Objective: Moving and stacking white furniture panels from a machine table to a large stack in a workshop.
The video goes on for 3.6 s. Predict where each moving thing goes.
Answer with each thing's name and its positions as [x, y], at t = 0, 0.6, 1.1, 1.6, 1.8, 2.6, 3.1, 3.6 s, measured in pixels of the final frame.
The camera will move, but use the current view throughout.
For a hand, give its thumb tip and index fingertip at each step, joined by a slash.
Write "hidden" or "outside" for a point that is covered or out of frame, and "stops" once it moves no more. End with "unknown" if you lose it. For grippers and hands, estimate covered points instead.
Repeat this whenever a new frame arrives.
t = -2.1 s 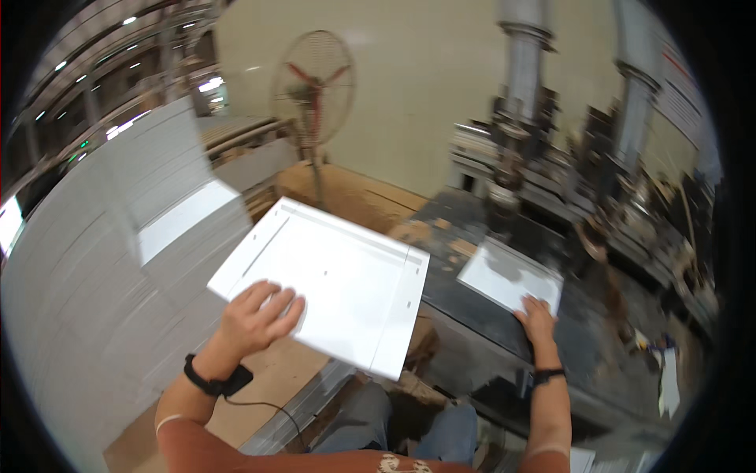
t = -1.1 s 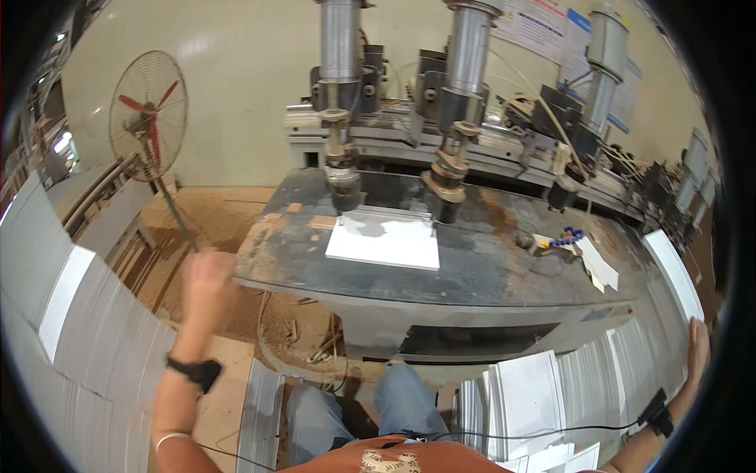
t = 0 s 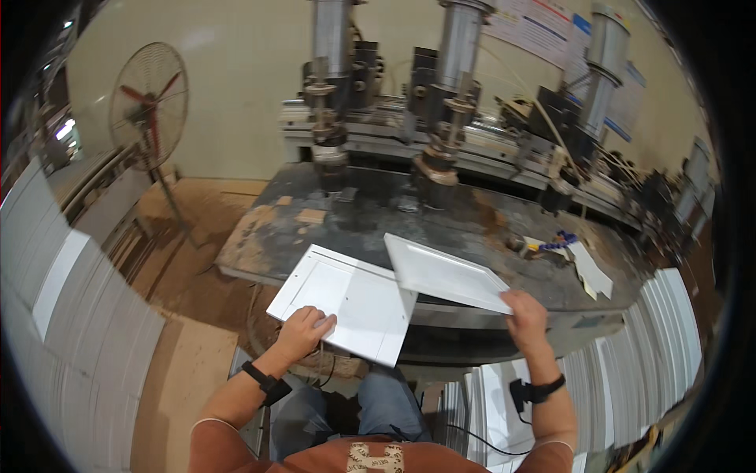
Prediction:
white furniture panel: [347, 303] [152, 305] [58, 273] [54, 275] [54, 275] [54, 275] hidden hidden
white furniture panel: [446, 276] [367, 231] [370, 235] [370, 235] [372, 234] [176, 309] [54, 271] [51, 270]
white furniture panel: [676, 325] hidden hidden [669, 298] [615, 273] [370, 231] stops
white furniture panel: hidden hidden hidden hidden [681, 332] hidden hidden [672, 312]
left hand: [323, 330]/[334, 317] [151, 347]/[157, 331] [68, 288]/[56, 284] [262, 268]/[262, 253] [358, 265]/[352, 243] [161, 352]/[169, 337] [62, 285]/[50, 278] [305, 277]/[303, 255]
right hand: [507, 313]/[506, 299] [403, 265]/[400, 246] unknown

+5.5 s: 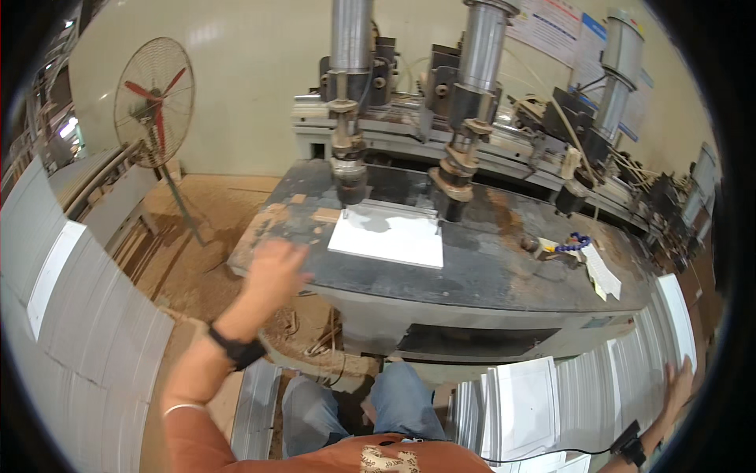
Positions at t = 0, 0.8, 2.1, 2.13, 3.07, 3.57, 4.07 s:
white furniture panel: [387, 236] [297, 334] [51, 271] [51, 271] [51, 271] hidden hidden
white furniture panel: [679, 325] [400, 241] [389, 236] [390, 236] [144, 311] [50, 265] [47, 270]
white furniture panel: hidden hidden [658, 316] [653, 311] [384, 232] [388, 236] [388, 236]
left hand: [303, 276]/[300, 248] [267, 353]/[281, 342] [351, 271]/[347, 256] [372, 268]/[367, 251] [135, 353]/[138, 337] [57, 281]/[42, 278] [299, 263]/[303, 245]
right hand: [677, 378]/[685, 359] [434, 271]/[434, 255] [666, 376]/[674, 353] [662, 375]/[669, 349] [411, 263]/[413, 245] [544, 242]/[548, 214] unknown

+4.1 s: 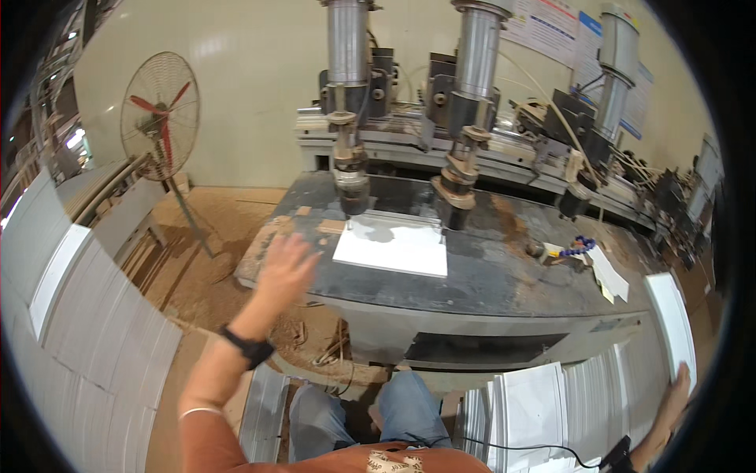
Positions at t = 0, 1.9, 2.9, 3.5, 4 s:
white furniture panel: hidden [390, 248] [268, 351] [53, 267] [50, 266]
white furniture panel: hidden [680, 338] [401, 245] [391, 246] [391, 246]
left hand: [304, 274]/[308, 257] [105, 266]/[87, 247] [239, 372]/[246, 365] [62, 277]/[50, 259] [250, 292]/[251, 260]

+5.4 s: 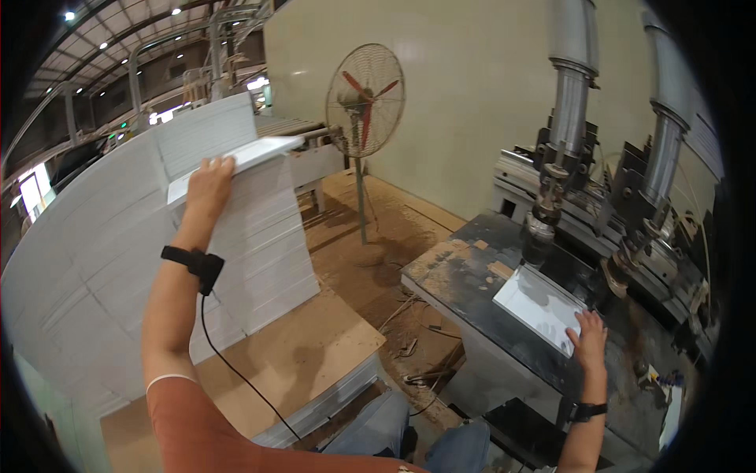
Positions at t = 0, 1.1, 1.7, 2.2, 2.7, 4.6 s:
white furniture panel: [541, 309] [521, 331] [307, 192] [230, 162] [225, 163] hidden
white furniture panel: hidden [599, 364] [540, 305] stops
left hand: [230, 177]/[228, 166] [515, 367]/[522, 346] [278, 224]/[290, 210] [239, 168]/[217, 166] [491, 304]/[493, 288] [435, 282]/[446, 261]
right hand: [568, 338]/[579, 319] [619, 423]/[624, 401] [544, 343]/[552, 324] unknown

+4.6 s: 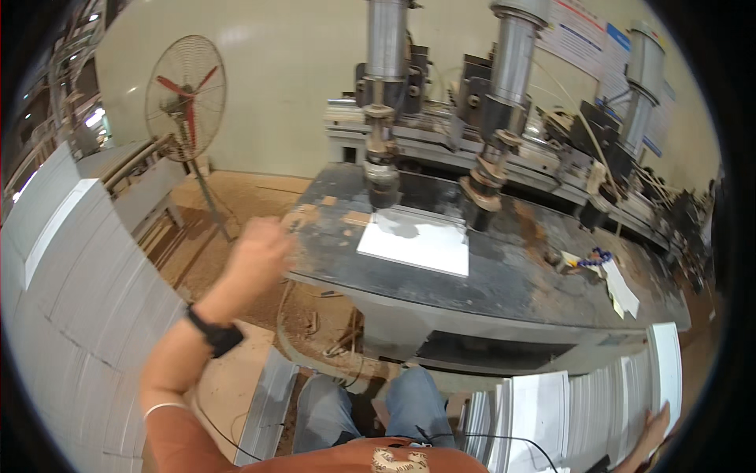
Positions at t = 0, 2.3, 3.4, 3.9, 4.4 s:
white furniture panel: [667, 375] [413, 243] [153, 275] [52, 218] [49, 219]
white furniture panel: hidden [659, 371] [412, 238] stops
left hand: [287, 261]/[288, 236] [287, 255]/[288, 231] [140, 321]/[145, 307] [58, 224]/[47, 219] [257, 228]/[255, 216]
right hand: [651, 424]/[666, 404] [655, 394]/[658, 388] [431, 272]/[433, 253] [549, 278]/[555, 258] [648, 421]/[657, 405]

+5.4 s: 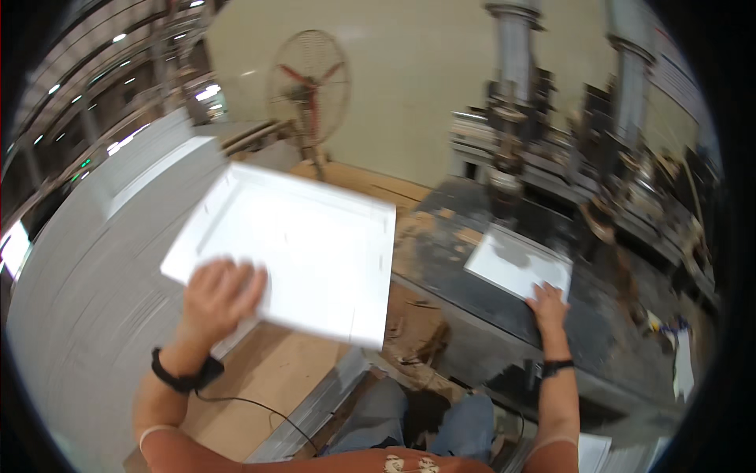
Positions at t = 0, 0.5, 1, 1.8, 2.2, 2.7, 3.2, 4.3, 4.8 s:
white furniture panel: [287, 247] [171, 163] [150, 170] [150, 170] [150, 170] hidden hidden hidden hidden
white furniture panel: [520, 266] [521, 271] [521, 271] [446, 348] [239, 186] [160, 159] [155, 161] [155, 161] hidden
white furniture panel: hidden hidden hidden [543, 299] [520, 265] [521, 271] [521, 271] [288, 228] [160, 156]
left hand: [247, 288]/[259, 272] [172, 172]/[160, 159] [315, 199]/[314, 177] [403, 350]/[425, 346] [205, 216]/[217, 196] [166, 165]/[146, 166] [451, 262]/[454, 247] [255, 265]/[266, 250] [170, 156]/[156, 151]
right hand: [529, 303]/[536, 288] [606, 315]/[615, 291] unknown

